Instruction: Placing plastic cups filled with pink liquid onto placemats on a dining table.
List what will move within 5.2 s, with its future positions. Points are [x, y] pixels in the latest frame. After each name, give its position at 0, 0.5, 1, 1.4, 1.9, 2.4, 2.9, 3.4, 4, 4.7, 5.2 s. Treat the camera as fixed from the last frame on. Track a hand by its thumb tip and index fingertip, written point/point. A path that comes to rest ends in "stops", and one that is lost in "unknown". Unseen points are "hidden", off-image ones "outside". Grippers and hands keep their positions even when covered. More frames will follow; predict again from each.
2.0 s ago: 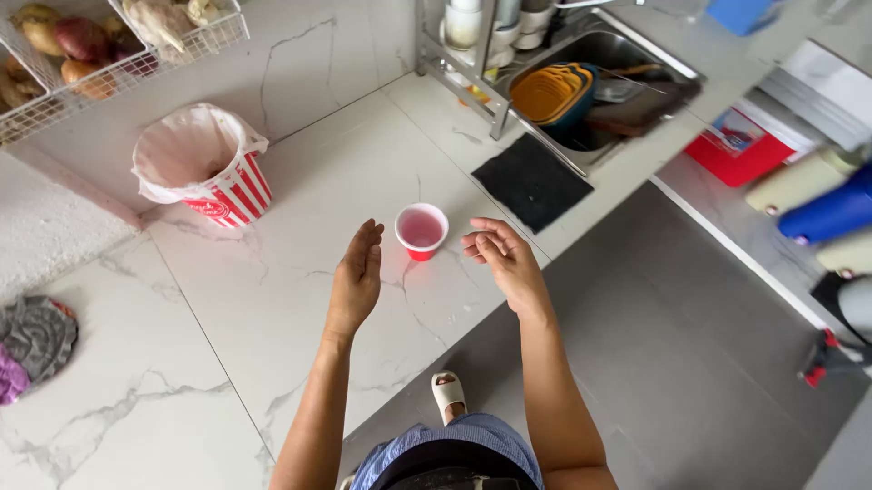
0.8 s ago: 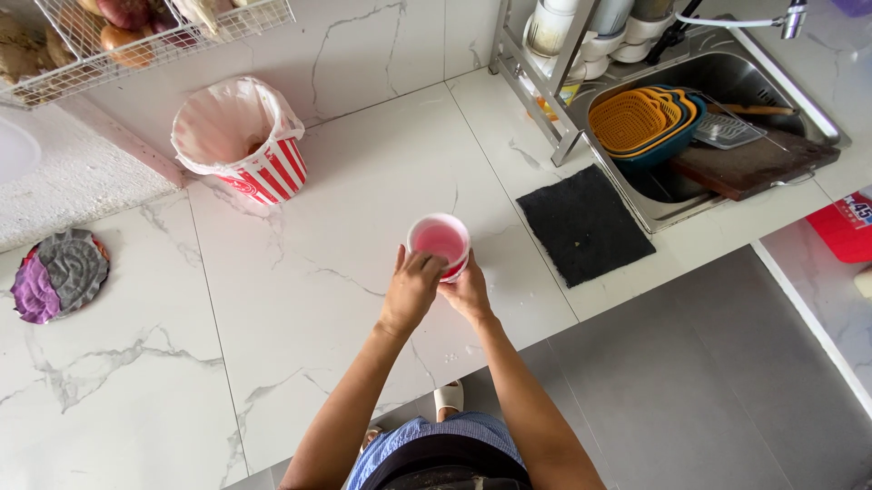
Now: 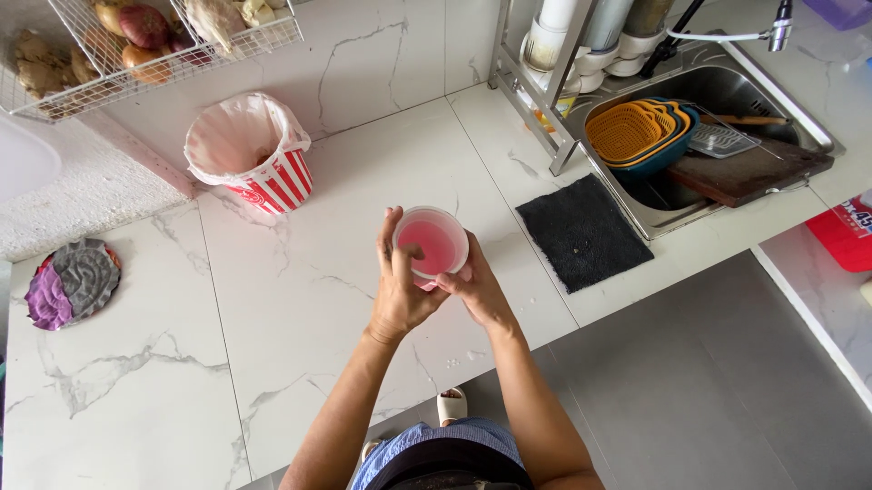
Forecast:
red plastic cup: [431, 245] [420, 273] [441, 293] [445, 287] [439, 279] [416, 255] [426, 276] [428, 278] [411, 253] [405, 259] [369, 315]
red plastic cup: [433, 282] [439, 267] [444, 255] stops
left hand: [460, 273]/[420, 245] [449, 302]/[379, 241] [466, 331]/[405, 251] [469, 324]/[392, 242] [466, 307]/[377, 251] [455, 280]/[339, 232] [456, 294]/[374, 250] [454, 290]/[377, 267] [450, 271]/[342, 244] [443, 282]/[333, 244] [392, 349]/[293, 266]
right hand: [439, 276]/[444, 229] [457, 279]/[439, 243] [439, 240]/[447, 262] [448, 212]/[426, 192] [450, 219]/[425, 206] [495, 228]/[454, 198] [422, 230]/[407, 223] [440, 232]/[425, 234] [454, 235]/[433, 222] [441, 234]/[435, 202] [328, 239]/[309, 213]

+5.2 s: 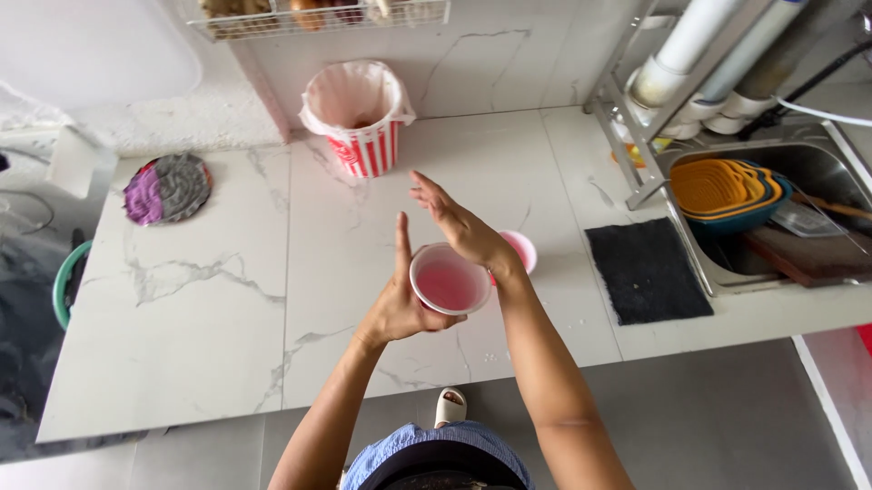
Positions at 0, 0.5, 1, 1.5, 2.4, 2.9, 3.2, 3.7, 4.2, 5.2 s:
red plastic cup: [448, 279] [284, 304] [148, 375] outside outside outside outside outside outside hidden
left hand: [460, 316]/[393, 215] [304, 341]/[215, 274] [43, 392]/[69, 356] outside outside outside outside outside outside unknown
right hand: [434, 199]/[415, 173] [347, 215]/[303, 223] [183, 328]/[164, 336] outside outside outside outside outside outside outside

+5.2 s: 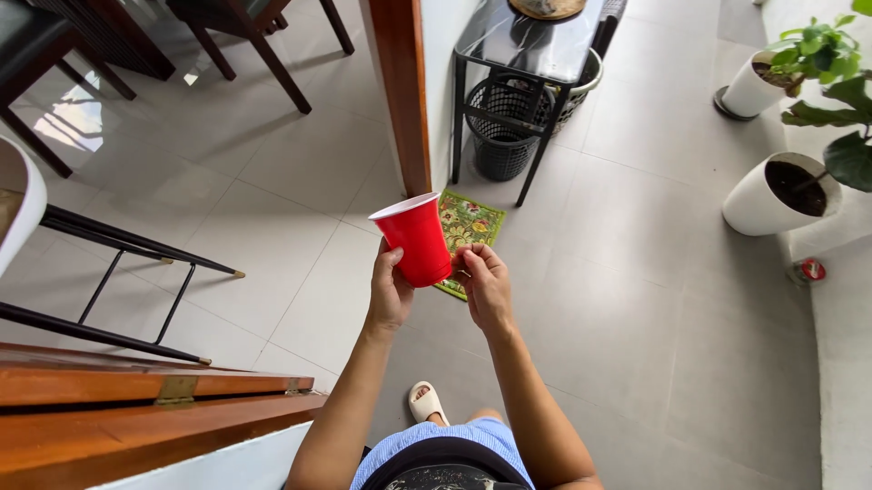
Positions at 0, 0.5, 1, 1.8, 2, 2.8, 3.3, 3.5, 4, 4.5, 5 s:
red plastic cup: [414, 240] [361, 151] [328, 71] outside outside outside outside outside outside outside outside
left hand: [396, 248]/[409, 221] [371, 176]/[347, 149] [344, 89]/[318, 69] outside outside outside outside outside outside outside outside
right hand: [469, 251]/[460, 250] [403, 146]/[381, 148] [350, 50]/[337, 60] outside outside outside outside outside outside outside outside

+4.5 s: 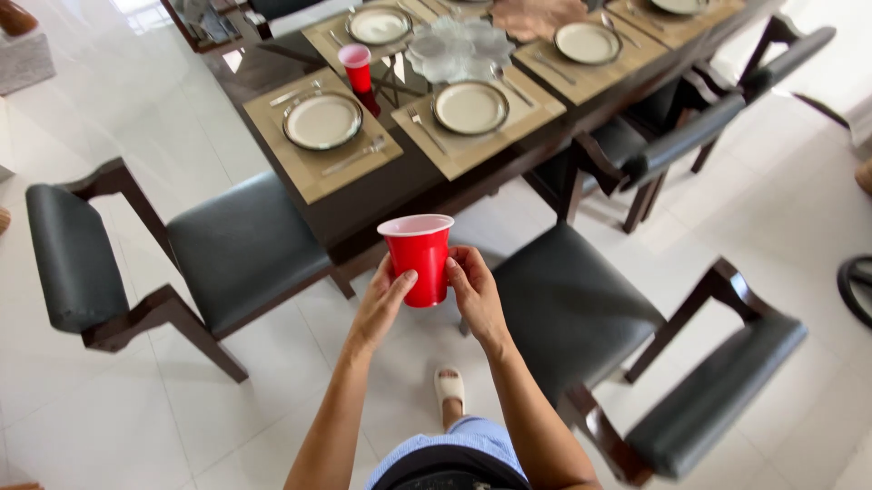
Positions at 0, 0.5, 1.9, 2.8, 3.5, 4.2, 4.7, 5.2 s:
red plastic cup: [418, 259] [442, 182] [742, 445] outside outside outside outside outside
left hand: [412, 271]/[415, 243] [437, 186]/[442, 173] [738, 448]/[744, 433] outside outside outside outside outside
right hand: [450, 258]/[441, 254] [470, 183]/[462, 183] [725, 477]/[756, 472] outside outside outside outside outside

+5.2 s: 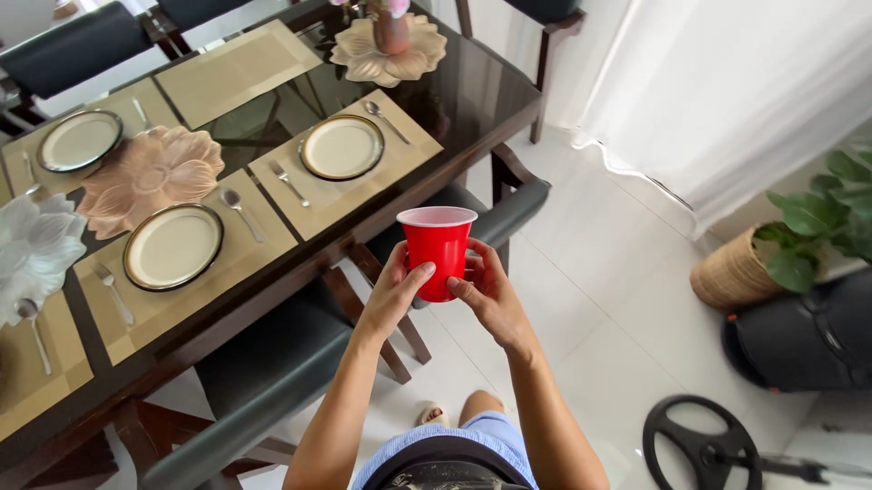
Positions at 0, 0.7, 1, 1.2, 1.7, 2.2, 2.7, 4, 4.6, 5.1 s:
red plastic cup: [437, 252] [334, 133] [304, 104] [290, 99] [267, 110] [266, 127] stops
left hand: [429, 263]/[429, 240] [336, 145]/[325, 140] [315, 120]/[285, 123] [303, 124]/[277, 121] [271, 143]/[264, 132] [273, 156]/[260, 147] [273, 157]/[262, 151] [254, 148]/[228, 143] [184, 219]/[141, 214] outside
right hand: [451, 279]/[461, 241] [351, 131]/[344, 125] [328, 88]/[318, 101] [318, 72]/[304, 96] [288, 77]/[279, 104] [284, 97]/[278, 124] [284, 103]/[280, 129] [280, 71]/[277, 74] [207, 130]/[198, 131] [138, 412]/[124, 422]

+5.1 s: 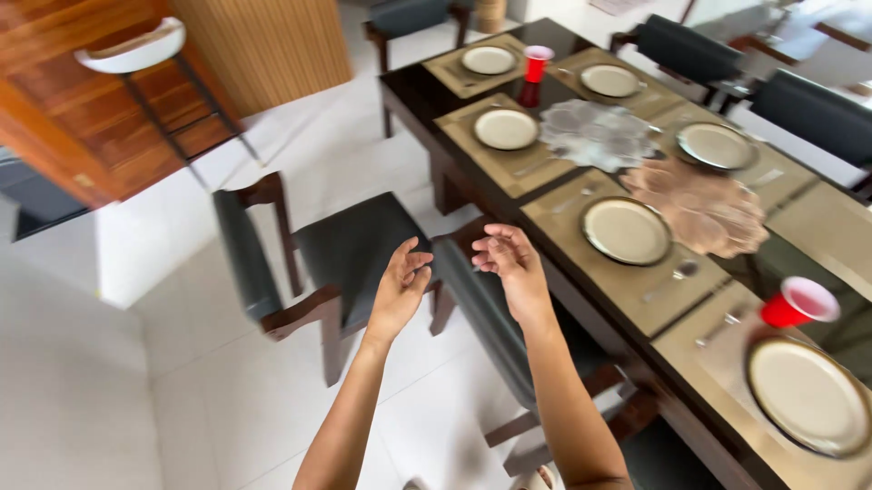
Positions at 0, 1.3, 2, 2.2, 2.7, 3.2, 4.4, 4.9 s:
left hand: [427, 270]/[415, 240] [105, 338]/[87, 318] [8, 260]/outside outside outside outside outside outside
right hand: [493, 239]/[487, 231] [176, 260]/[166, 258] [88, 182]/[77, 181] [72, 177]/[63, 178] outside outside outside outside

